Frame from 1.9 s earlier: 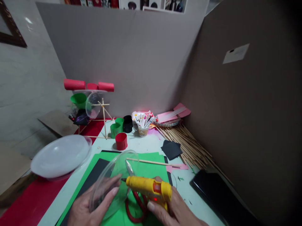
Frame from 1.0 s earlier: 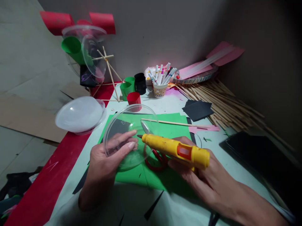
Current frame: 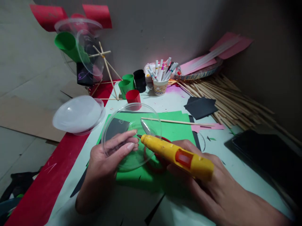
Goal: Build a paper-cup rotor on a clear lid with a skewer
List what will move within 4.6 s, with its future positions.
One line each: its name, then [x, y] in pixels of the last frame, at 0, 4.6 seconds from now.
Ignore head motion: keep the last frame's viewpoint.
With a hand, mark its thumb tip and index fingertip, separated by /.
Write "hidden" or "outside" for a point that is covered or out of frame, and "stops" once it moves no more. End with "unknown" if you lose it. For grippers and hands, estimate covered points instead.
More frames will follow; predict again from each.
clear round plastic lid: [132, 137] [110, 68]
yellow hot glue gun: [176, 156] [192, 61]
left hand: [137, 141]/[135, 132] [110, 44]/[127, 64]
right hand: [174, 168]/[160, 156] [194, 91]/[160, 81]

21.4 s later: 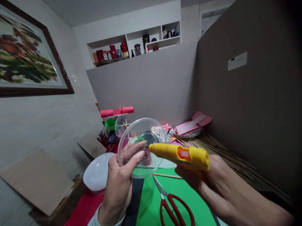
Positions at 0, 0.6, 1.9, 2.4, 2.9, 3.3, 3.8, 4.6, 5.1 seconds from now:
clear round plastic lid: [142, 148] [142, 149] [141, 152] [141, 152] [141, 153] [141, 154] [141, 153] [141, 148] [143, 147]
yellow hot glue gun: [181, 155] [181, 157] [180, 156] [180, 156] [181, 156] [179, 157] [180, 158] [189, 160] [189, 160]
right hand: [184, 169]/[184, 180] [183, 170]/[170, 161] [184, 172]/[170, 156] unknown

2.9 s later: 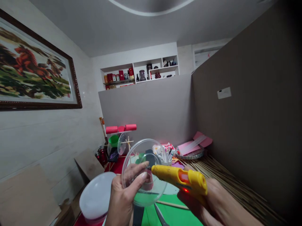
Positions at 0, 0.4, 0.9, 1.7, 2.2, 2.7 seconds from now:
yellow hot glue gun: [181, 178] [180, 178] [180, 179] [188, 182] stops
right hand: [182, 197]/[172, 183] [184, 194]/[168, 181] [185, 194]/[167, 184] [184, 196]/[183, 203] unknown

